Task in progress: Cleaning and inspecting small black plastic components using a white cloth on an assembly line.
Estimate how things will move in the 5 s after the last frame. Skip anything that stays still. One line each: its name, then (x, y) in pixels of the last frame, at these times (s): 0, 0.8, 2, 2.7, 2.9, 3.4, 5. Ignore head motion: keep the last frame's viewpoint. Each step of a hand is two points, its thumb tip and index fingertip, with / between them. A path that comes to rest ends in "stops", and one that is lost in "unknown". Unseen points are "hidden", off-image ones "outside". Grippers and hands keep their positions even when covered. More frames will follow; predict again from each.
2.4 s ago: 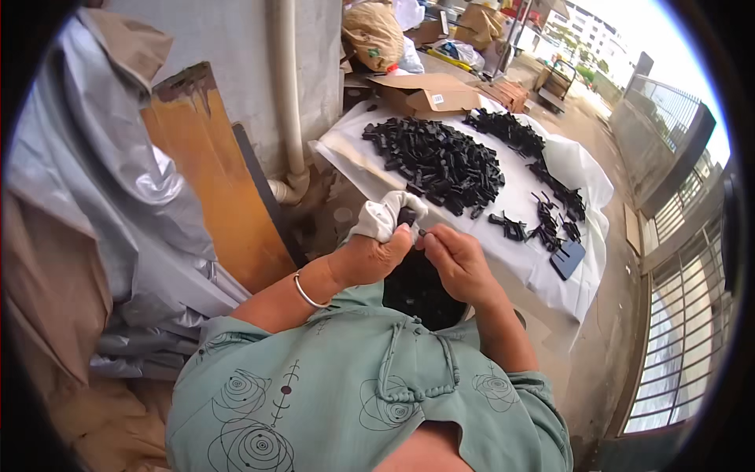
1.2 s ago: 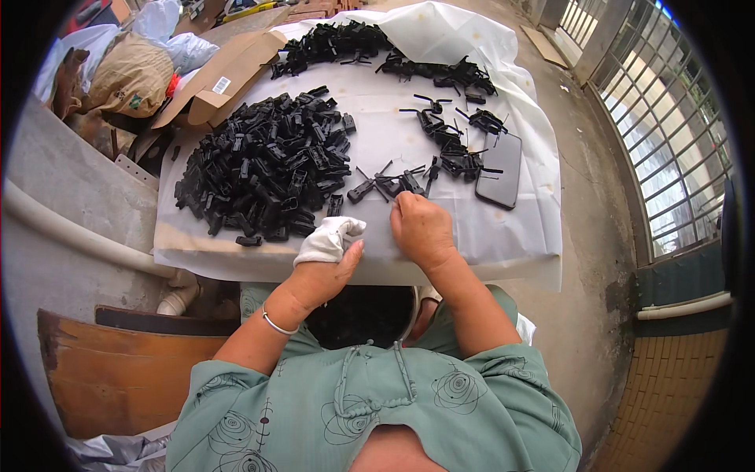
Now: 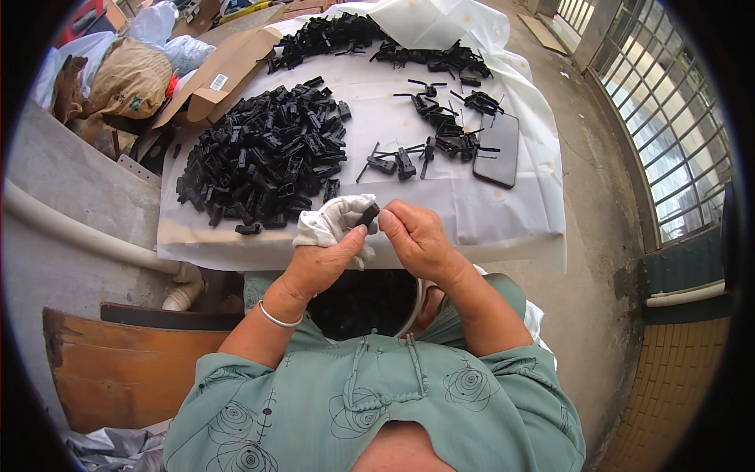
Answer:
small black plastic clip: (368, 216) (334, 201) (352, 222) (351, 212) (347, 210) hidden hidden
small black plastic clip: (385, 166) (385, 166) (385, 166) (385, 166) (385, 166) (386, 185) (363, 217)
left hand: (365, 230)/(370, 206) (339, 211)/(337, 185) (353, 234)/(360, 212) (353, 221)/(358, 204) (348, 217)/(351, 198) (341, 193)/(351, 190) (366, 226)/(367, 202)
right hand: (380, 214)/(387, 223) (369, 227)/(371, 224) (359, 227)/(368, 239) (357, 218)/(365, 225) (361, 208)/(370, 216) (397, 197)/(394, 173) (368, 218)/(375, 232)

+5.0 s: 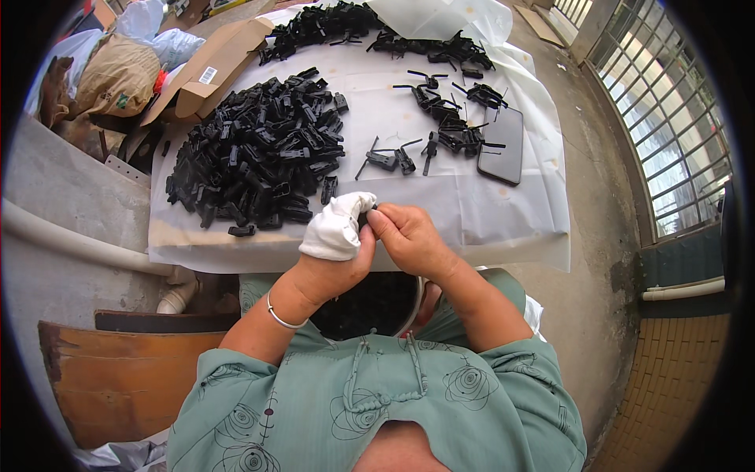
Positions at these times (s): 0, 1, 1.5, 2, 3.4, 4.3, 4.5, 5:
small black plastic clip: (365, 218) (339, 199) (354, 217) (343, 215) hidden hidden hidden hidden
small black plastic clip: (380, 159) (380, 159) (380, 159) (380, 159) (363, 202) (329, 192) (348, 205) (353, 212)
left hand: (367, 227)/(368, 202) (346, 204)/(343, 185) (361, 227)/(370, 208) (347, 227)/(356, 211) (362, 218)/(364, 201) (335, 199)/(335, 174) (348, 213)/(356, 187) (354, 222)/(363, 203)
right hand: (369, 219)/(376, 233) (375, 231)/(373, 223) (368, 221)/(376, 220) (360, 222)/(367, 229) (362, 204)/(376, 210) (367, 223)/(366, 217) (367, 222)/(369, 219) (360, 213)/(369, 225)

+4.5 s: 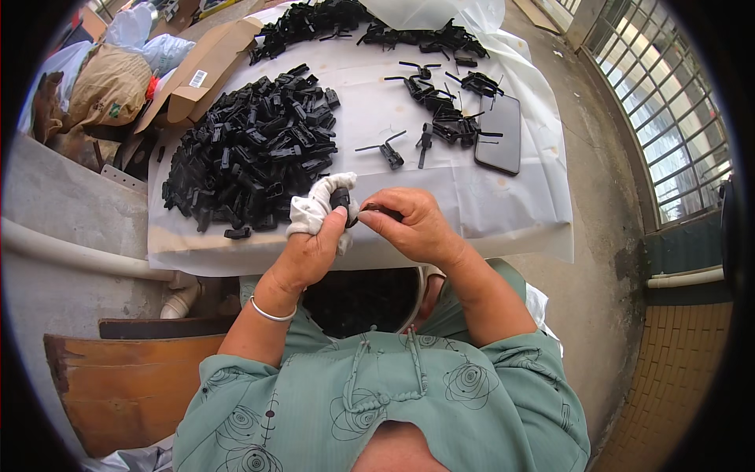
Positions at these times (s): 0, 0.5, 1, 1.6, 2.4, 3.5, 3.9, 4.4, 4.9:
small black plastic clip: (392, 156) (392, 156) (388, 154) (360, 198) (363, 207) (369, 204) (363, 205) hidden hidden
small black plastic clip: (425, 140) (425, 140) (425, 140) (425, 140) (425, 140) (425, 140) (425, 140) (413, 142) (360, 184)
left hand: (342, 211)/(350, 183) (349, 219)/(358, 199) (294, 171)/(280, 126) (362, 207)/(363, 192) (363, 215)/(362, 189) (365, 215)/(375, 192) (360, 216)/(370, 194) (308, 162)/(304, 111) (365, 191)/(364, 177)
right hand: (362, 219)/(364, 215) (355, 209)/(364, 221) (387, 170)/(401, 158) (360, 225)/(367, 206) (366, 203)/(377, 218) (367, 209)/(370, 224) (364, 210)/(366, 226) (413, 152)/(422, 139) (376, 208)/(383, 202)

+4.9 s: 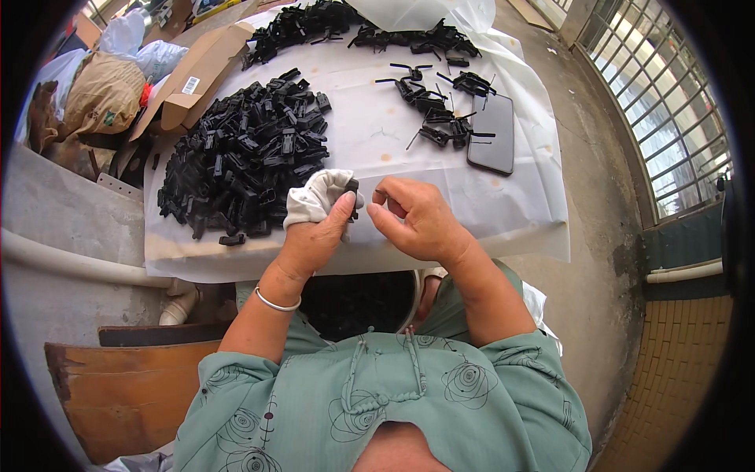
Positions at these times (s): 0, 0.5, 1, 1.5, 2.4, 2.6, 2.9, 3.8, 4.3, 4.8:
small black plastic clip: (352, 190) (359, 204) (356, 187) (360, 205) (347, 207) (350, 206) hidden hidden hidden hidden
small black plastic clip: (434, 136) (434, 136) (434, 136) (434, 136) (434, 136) (434, 136) (434, 136) (369, 194) (376, 193) (369, 193)
left hand: (357, 196)/(356, 182) (359, 217)/(362, 195) (338, 205)/(341, 179) (362, 215)/(360, 191) (350, 216)/(359, 197) (352, 216)/(360, 198) (306, 185)/(313, 148) (371, 213)/(374, 192) (376, 209)/(378, 187) (373, 203)/(371, 179)
right hand: (368, 214)/(376, 207) (367, 205)/(377, 217) (350, 197)/(356, 210) (361, 204)/(362, 215) (363, 213)/(370, 222) (359, 210)/(367, 220) (398, 170)/(405, 165) (378, 220)/(379, 193) (386, 193)/(395, 201) (376, 192)/(378, 207)

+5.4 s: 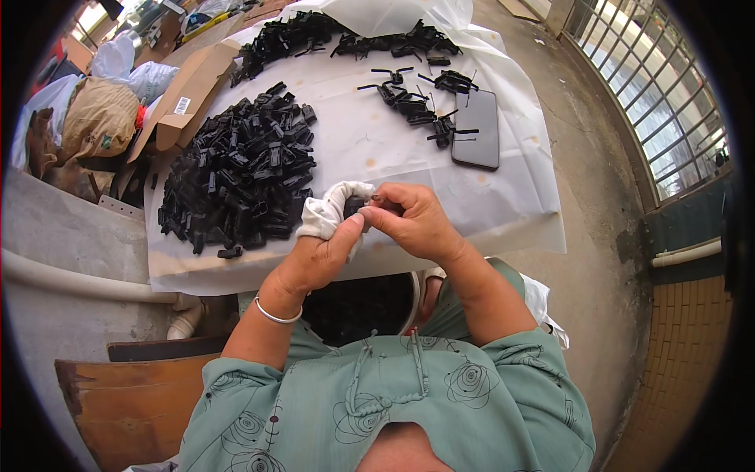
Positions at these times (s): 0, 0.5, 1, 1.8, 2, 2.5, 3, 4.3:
small black plastic clip: hidden hidden hidden (441, 161) (431, 171) (405, 185) (375, 203) (361, 213)
bunch of black plastic clips: (412, 106) (412, 106) (412, 106) (395, 151) (393, 156) (384, 152) stops
left hand: (354, 213)/(364, 194) (350, 214)/(357, 195) (369, 105)/(366, 68) (403, 162)/(405, 133) (398, 176)/(403, 128) (358, 162)/(341, 129) (370, 220)/(377, 199) (364, 224)/(363, 200)
right hand: (365, 213)/(372, 214) (354, 206)/(361, 218) (364, 209)/(378, 216) (427, 186)/(435, 188) (422, 172)/(426, 164) (408, 165)/(413, 168) (364, 212)/(379, 202) (364, 214)/(370, 228)

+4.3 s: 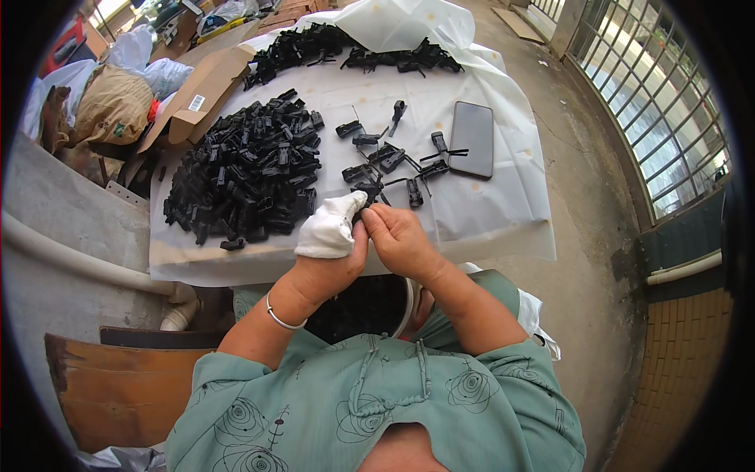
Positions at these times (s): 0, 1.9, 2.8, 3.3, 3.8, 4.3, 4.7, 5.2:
small black plastic clip: (360, 212) (315, 198) hidden hidden hidden hidden hidden hidden
small black plastic clip: (367, 189) (367, 189) (360, 198) (349, 203) (365, 210) (365, 235) (361, 214) (358, 218)
left hand: (362, 223)/(363, 200) (321, 208)/(319, 173) (342, 217)/(344, 203) (344, 218)/(337, 201) (360, 218)/(359, 203) (371, 234)/(377, 214) (363, 227)/(365, 210) (361, 226)/(362, 210)
right hand: (363, 214)/(368, 228) (365, 218)/(373, 223) (385, 201)/(388, 197) (374, 230)/(368, 225) (370, 241)/(371, 241) (364, 226)/(376, 212) (366, 223)/(372, 230) (366, 221)/(369, 239)

